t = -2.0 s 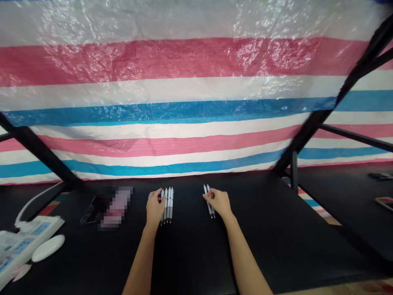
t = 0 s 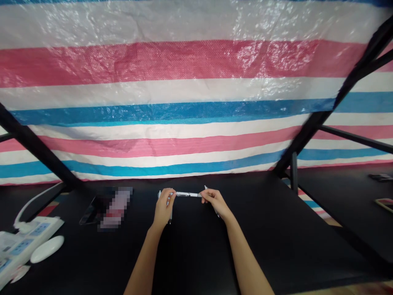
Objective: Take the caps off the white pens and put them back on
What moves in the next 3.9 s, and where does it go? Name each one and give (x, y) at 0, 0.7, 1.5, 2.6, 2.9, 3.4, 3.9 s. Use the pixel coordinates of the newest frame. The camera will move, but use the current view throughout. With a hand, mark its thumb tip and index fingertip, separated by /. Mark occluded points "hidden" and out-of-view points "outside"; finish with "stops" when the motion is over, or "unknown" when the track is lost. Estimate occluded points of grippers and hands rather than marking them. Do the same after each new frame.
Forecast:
left hand: (174, 194)/(176, 193) (173, 194)/(176, 197) (172, 194)/(174, 200) (173, 193)/(175, 201) (173, 194)/(176, 191) (172, 194)/(176, 195) (172, 194)/(175, 194)

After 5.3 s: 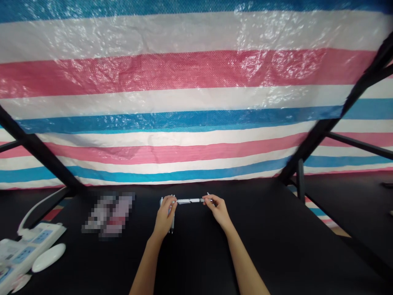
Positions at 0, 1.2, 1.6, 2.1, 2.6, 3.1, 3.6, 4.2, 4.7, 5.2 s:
left hand: (175, 203)/(178, 201) (176, 202)/(179, 201) (174, 202)/(176, 206) (173, 201)/(176, 206) (165, 199)/(168, 206) (166, 200)/(168, 206) (167, 200)/(170, 205) (167, 200)/(169, 207) (167, 200)/(169, 208) (172, 201)/(174, 208)

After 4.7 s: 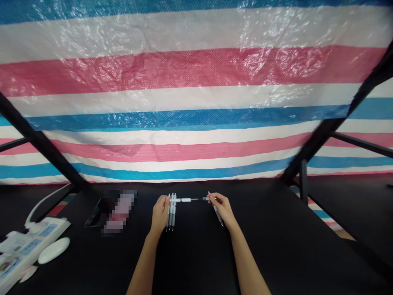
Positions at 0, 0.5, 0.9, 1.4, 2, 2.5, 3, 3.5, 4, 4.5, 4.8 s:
left hand: (168, 198)/(169, 206) (173, 199)/(174, 206) (173, 199)/(176, 205) (173, 200)/(175, 205) (174, 199)/(175, 205) (174, 199)/(176, 204) (175, 200)/(176, 200) (178, 201)/(176, 201) (177, 201)/(174, 200) (178, 200)/(175, 199) (171, 195)/(170, 193)
right hand: (209, 195)/(207, 197) (202, 199)/(200, 200) (201, 199)/(199, 200) (203, 196)/(199, 195) (203, 198)/(204, 206) (203, 201)/(203, 195) (205, 196)/(206, 213) (207, 194)/(209, 212) (206, 198)/(207, 204) (206, 198)/(207, 206) (200, 200)/(197, 202)

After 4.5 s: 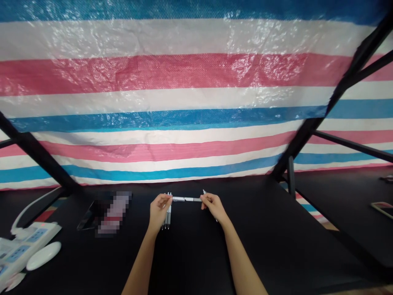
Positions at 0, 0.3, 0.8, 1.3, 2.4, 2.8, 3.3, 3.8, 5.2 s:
white pen with grey grip: (186, 199) (183, 198) (174, 205) (181, 215) (167, 207) (167, 208) (166, 208) (166, 209) (150, 214)
left hand: (173, 198)/(170, 198) (166, 193)/(165, 192) (172, 195)/(163, 184) (180, 200)/(177, 188) (165, 195)/(159, 184) (164, 195)/(159, 185) (162, 194)/(159, 186) (163, 195)/(159, 187) (152, 196)/(148, 190)
right hand: (200, 195)/(201, 203) (195, 197)/(192, 200) (183, 209)/(180, 207) (211, 189)/(208, 193) (207, 190)/(205, 194) stops

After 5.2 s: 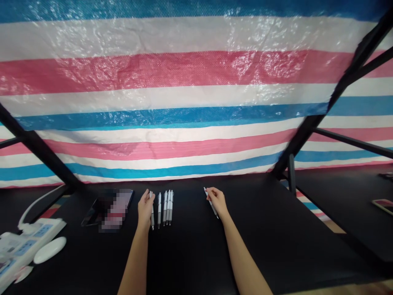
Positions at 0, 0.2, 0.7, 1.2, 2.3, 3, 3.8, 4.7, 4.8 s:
white pen with grey grip: (211, 203) (211, 203) (209, 198) (208, 205) (186, 195) stops
left hand: (154, 194)/(149, 188) (157, 194)/(154, 189) (156, 194)/(155, 191) (157, 194)/(156, 192) (175, 195)/(175, 191) (176, 195)/(175, 191) (175, 196)/(176, 202) (174, 196)/(176, 195) (174, 196)/(176, 196)
right hand: (207, 188)/(205, 193) (207, 188)/(205, 193) (204, 197)/(203, 193) (207, 199)/(202, 193) (198, 198)/(195, 194) (199, 195)/(197, 198) (201, 193)/(198, 194) (204, 191)/(201, 192) (203, 191)/(200, 191)

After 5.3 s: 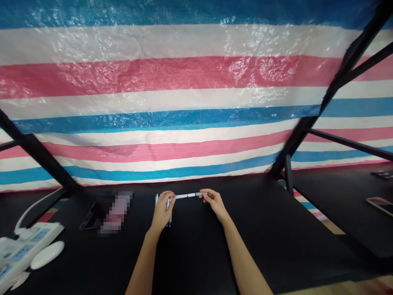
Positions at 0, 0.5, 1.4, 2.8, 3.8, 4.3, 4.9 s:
left hand: (174, 198)/(175, 196) (174, 198)/(175, 198) (172, 197)/(174, 197) (164, 194)/(166, 200) (166, 195)/(168, 200) (167, 195)/(169, 200) (170, 196)/(172, 201)

